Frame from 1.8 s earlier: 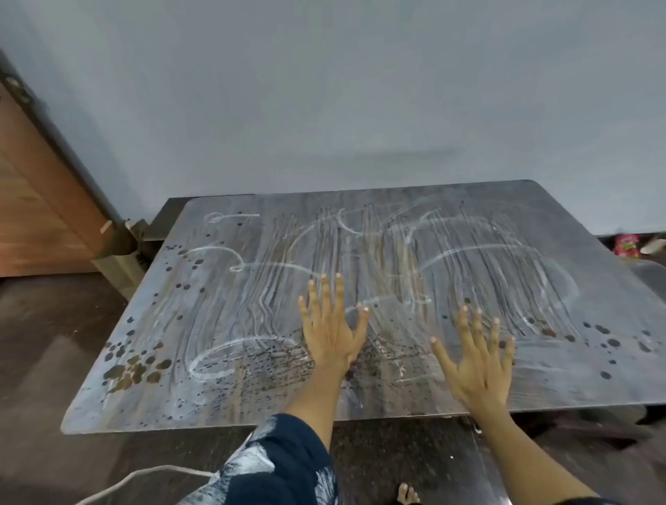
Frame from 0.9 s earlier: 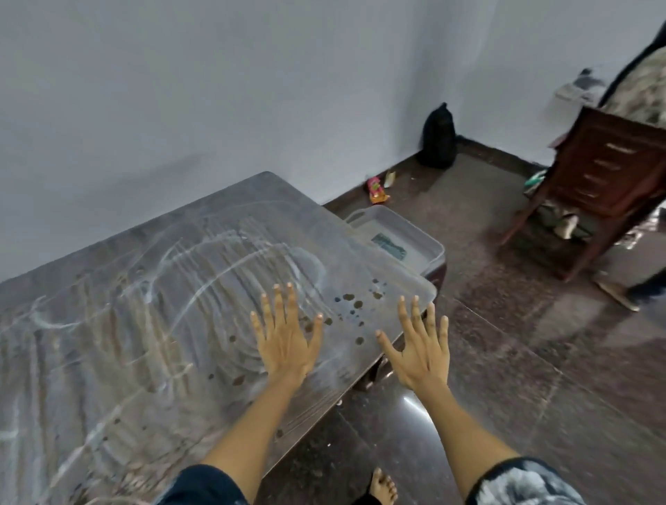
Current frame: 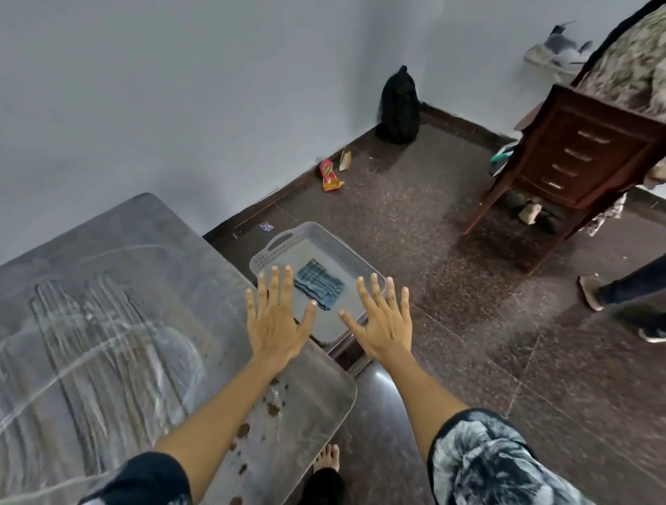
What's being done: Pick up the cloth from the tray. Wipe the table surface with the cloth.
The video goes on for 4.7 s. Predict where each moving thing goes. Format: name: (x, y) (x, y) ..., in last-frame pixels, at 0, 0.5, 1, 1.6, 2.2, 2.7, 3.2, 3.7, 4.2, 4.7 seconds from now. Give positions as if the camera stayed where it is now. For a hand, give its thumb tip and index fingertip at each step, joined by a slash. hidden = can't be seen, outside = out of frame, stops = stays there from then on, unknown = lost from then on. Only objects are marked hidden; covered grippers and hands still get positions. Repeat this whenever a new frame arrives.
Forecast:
blue checked cloth: (319, 283) (319, 283) (312, 278) (321, 273) (234, 287) outside outside outside outside hidden
left hand: (314, 301)/(285, 265) (335, 261)/(312, 241) (314, 283)/(307, 292) (306, 267)/(302, 276) (201, 277)/(206, 286) outside outside outside outside unknown
right hand: (343, 311)/(362, 275) (330, 272)/(339, 254) (321, 277)/(324, 263) (322, 266)/(316, 267) (231, 273)/(220, 275) outside outside outside outside outside

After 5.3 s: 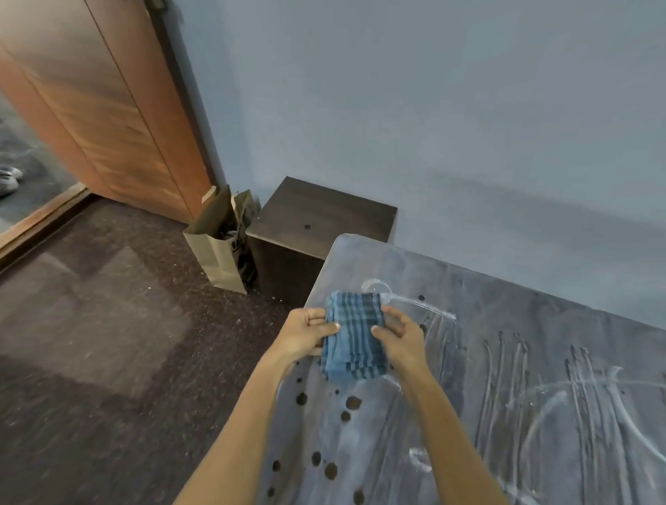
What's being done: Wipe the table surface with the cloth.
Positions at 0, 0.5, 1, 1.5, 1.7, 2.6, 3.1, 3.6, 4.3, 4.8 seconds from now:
blue checked cloth: (354, 334) (360, 277) (353, 250) (355, 254) (411, 256) (428, 261) (331, 249) (444, 272) (349, 271) (401, 275)
left hand: (338, 326)/(344, 321) (343, 266)/(327, 247) (323, 255)/(323, 248) (324, 256)/(333, 262) (322, 256)/(333, 272) (325, 258)/(330, 281) (330, 259)/(305, 245) (327, 258)/(310, 249) (331, 260)/(309, 251) (313, 272)/(323, 294)
right hand: (374, 325)/(381, 307) (381, 264)/(387, 253) (342, 251)/(370, 235) (358, 247)/(367, 228) (411, 252)/(432, 241) (428, 261)/(445, 250) (327, 259)/(335, 235) (440, 275)/(462, 259) (354, 271)/(356, 249) (390, 283)/(412, 260)

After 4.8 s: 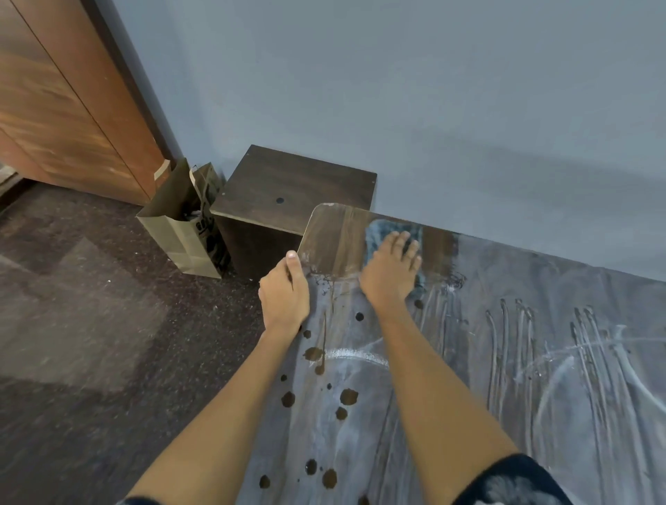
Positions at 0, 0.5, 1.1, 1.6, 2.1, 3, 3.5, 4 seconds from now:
blue checked cloth: (391, 246) (317, 270) (318, 268) (434, 275) (293, 296) (288, 305) (293, 281) (423, 291)
left hand: (289, 251)/(304, 275) (279, 257)/(297, 291) (263, 263)/(291, 272) (246, 281)/(286, 288) (237, 291)/(273, 305) (237, 301)/(275, 305) (239, 306)/(277, 308) (240, 310)/(277, 309)
right hand: (379, 256)/(403, 228) (325, 273)/(319, 247) (317, 285)/(318, 244) (432, 282)/(452, 259) (298, 315)/(291, 279) (293, 316)/(285, 283) (291, 298)/(274, 262) (401, 304)/(431, 274)

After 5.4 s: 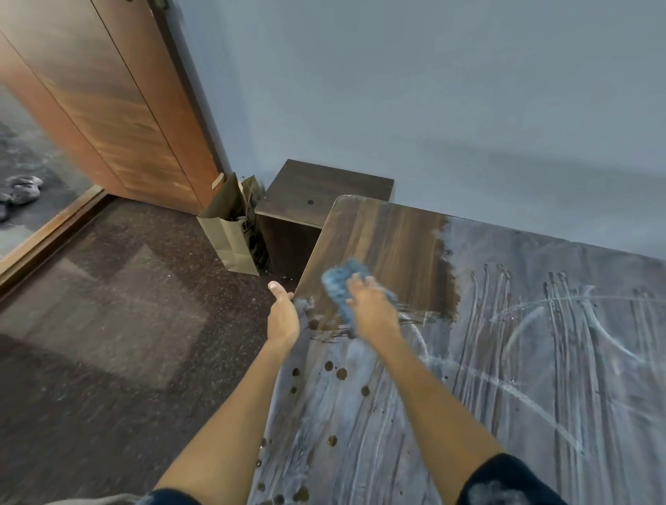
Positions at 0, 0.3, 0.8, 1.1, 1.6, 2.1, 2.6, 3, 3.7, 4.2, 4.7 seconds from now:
blue checked cloth: (349, 291) (434, 296) (331, 311) (437, 303) (297, 302) (342, 300) (415, 312) (299, 324) (389, 334) (338, 323) (301, 343)
left hand: (270, 281)/(295, 292) (264, 292)/(289, 300) (267, 303)/(299, 314) (275, 301)/(288, 314) (254, 295)/(287, 306) (246, 303)/(288, 323) (261, 311)/(294, 332) (248, 305)/(286, 328) (250, 322)/(278, 339) (241, 318)/(279, 348) (240, 322)/(282, 355)
right hand: (356, 305)/(353, 277) (417, 309)/(436, 282) (336, 324)/(335, 296) (425, 318)/(445, 293) (298, 321)/(296, 295) (327, 311)/(346, 285) (405, 332)/(421, 304) (299, 348)/(294, 310) (361, 350)/(386, 319) (336, 351)/(332, 310) (296, 379)/(287, 333)

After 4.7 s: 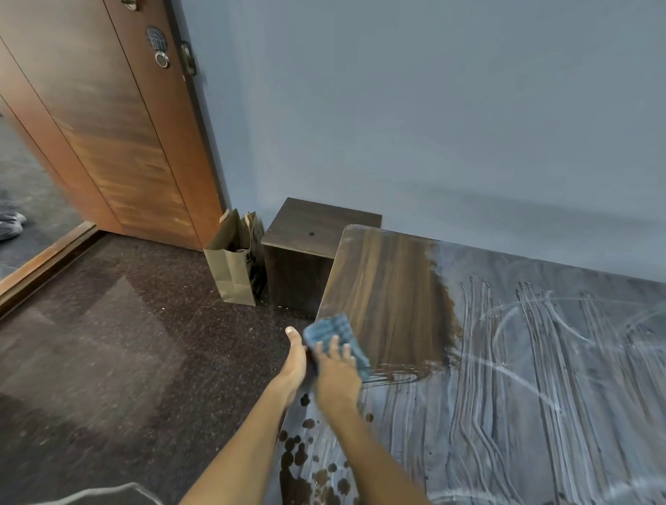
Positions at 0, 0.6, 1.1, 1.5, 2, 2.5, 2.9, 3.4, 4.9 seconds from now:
blue checked cloth: (335, 339) (441, 368) (341, 366) (455, 389) (317, 374) (442, 398) (320, 383) (325, 384) (434, 430)
left hand: (293, 318)/(319, 351) (298, 341)/(314, 361) (285, 340)/(313, 365) (280, 350)/(310, 365) (272, 352)/(311, 365) (282, 351)/(299, 366) (279, 352)/(314, 368) (271, 357)/(306, 368) (259, 397)/(288, 404)
right hand: (333, 370)/(323, 332) (414, 375)/(433, 353) (342, 385)/(339, 358) (432, 393)/(454, 378) (312, 393)/(307, 369) (411, 401)/(441, 382) (319, 401)/(313, 373) (306, 403)/(313, 383) (419, 439)/(422, 422)

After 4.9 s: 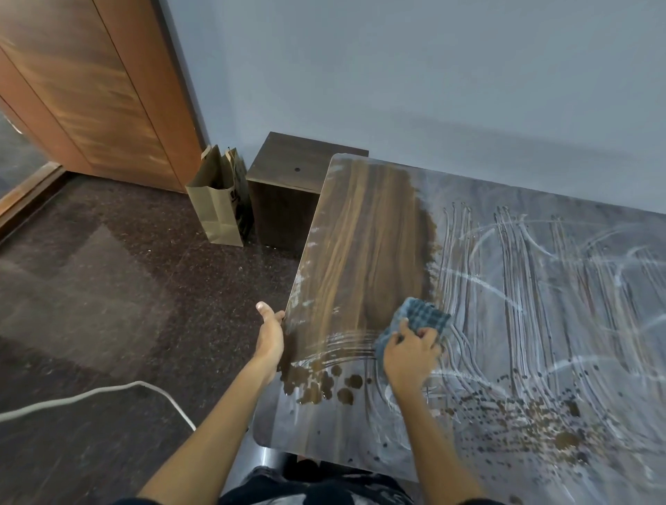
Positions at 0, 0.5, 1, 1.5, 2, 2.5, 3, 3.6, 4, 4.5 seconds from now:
blue checked cloth: (414, 327) (290, 347) (398, 345) (306, 388) (430, 390) (274, 402) (408, 425) (308, 370) (444, 331) (362, 304)
left hand: (258, 302)/(284, 313) (232, 333)/(275, 338) (245, 354)/(267, 351) (241, 375)/(265, 369) (242, 386)/(264, 378) (209, 377)/(244, 373) (288, 371)/(288, 364) (286, 364)/(271, 350) (303, 343)/(292, 330) (305, 315)/(295, 306)
right hand: (401, 333)/(404, 322) (289, 366)/(279, 346) (378, 358)/(384, 334) (308, 409)/(297, 382) (412, 403)/(420, 376) (260, 434)/(255, 398) (395, 456)/(396, 428) (289, 417)/(292, 377) (430, 341)/(438, 320) (360, 333)/(352, 306)

